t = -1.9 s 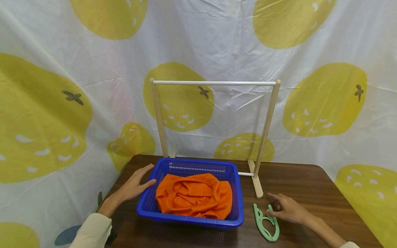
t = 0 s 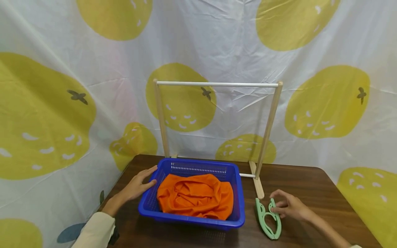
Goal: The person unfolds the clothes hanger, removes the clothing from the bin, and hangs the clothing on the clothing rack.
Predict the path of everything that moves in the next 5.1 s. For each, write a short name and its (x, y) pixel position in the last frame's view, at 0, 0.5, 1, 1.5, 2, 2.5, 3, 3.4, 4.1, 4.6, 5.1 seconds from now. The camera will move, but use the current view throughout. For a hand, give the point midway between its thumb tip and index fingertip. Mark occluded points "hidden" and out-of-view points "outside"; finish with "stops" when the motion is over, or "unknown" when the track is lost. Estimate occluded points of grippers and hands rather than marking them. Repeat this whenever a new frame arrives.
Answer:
green folding clothes hanger: (270, 224) (267, 217) (259, 194) (246, 182) (235, 178) (224, 178) (216, 179) (211, 181) (210, 180) (211, 178) (213, 179)
left hand: (162, 171) (162, 171) (162, 171) (164, 168) (176, 162) (195, 159) (205, 158) (206, 159) (205, 160) (198, 162) (192, 165)
right hand: (269, 200) (267, 193) (261, 174) (250, 163) (241, 161) (230, 162) (222, 163) (217, 164) (217, 161) (221, 159) (225, 156)

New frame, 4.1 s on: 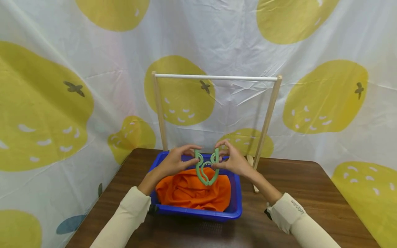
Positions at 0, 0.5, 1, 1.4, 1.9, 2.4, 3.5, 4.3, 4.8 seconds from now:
green folding clothes hanger: (208, 174) (209, 172) (211, 173) (213, 168) (214, 165) (212, 164) (206, 161) (203, 158) (203, 153)
left hand: (203, 154) (196, 156) (190, 159) (187, 162) (187, 163) (193, 161) (186, 158) stops
right hand: (215, 156) (219, 153) (223, 150) (229, 146) (232, 144) (230, 144) (229, 153) (226, 163) (223, 165)

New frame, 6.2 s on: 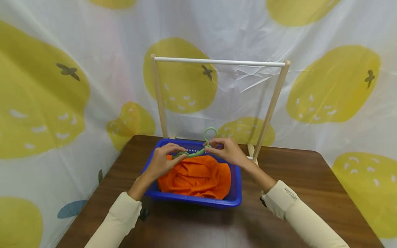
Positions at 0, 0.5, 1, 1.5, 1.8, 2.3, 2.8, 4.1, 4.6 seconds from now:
left hand: (189, 153) (189, 152) (190, 148) (197, 147) (191, 141) (172, 139) (162, 146) (159, 154) (160, 156)

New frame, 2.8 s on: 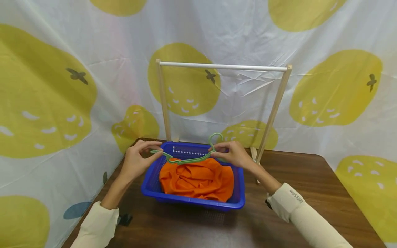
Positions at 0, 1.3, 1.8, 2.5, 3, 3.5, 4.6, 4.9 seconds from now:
green folding clothes hanger: (211, 152) (212, 150) (213, 149) (211, 150) (209, 149) (207, 150) (198, 153) (195, 152)
left hand: (166, 148) (163, 156) (164, 157) (182, 158) (178, 157) (183, 157) (200, 153) (197, 152)

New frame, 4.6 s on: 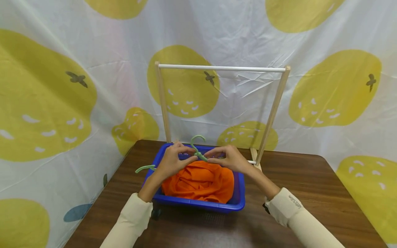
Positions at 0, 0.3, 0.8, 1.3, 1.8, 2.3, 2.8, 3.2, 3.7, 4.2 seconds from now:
right hand: (208, 157) (214, 156) (215, 154) (215, 152) (216, 150) (217, 148) (210, 147) (211, 147) (220, 143) (227, 139)

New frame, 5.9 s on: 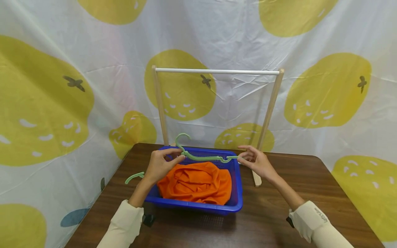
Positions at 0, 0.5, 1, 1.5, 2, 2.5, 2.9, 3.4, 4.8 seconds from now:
green folding clothes hanger: (185, 153) (189, 154) (194, 154) (200, 151) (206, 149) (210, 151) (214, 152) (221, 152) (239, 159)
left hand: (188, 154) (191, 155) (196, 155) (191, 157) (180, 160) (183, 160) (186, 160) (180, 162) (180, 165)
right hand: (238, 152) (232, 158) (225, 160) (230, 158) (235, 156) (225, 152) (215, 152) (223, 153) (240, 160)

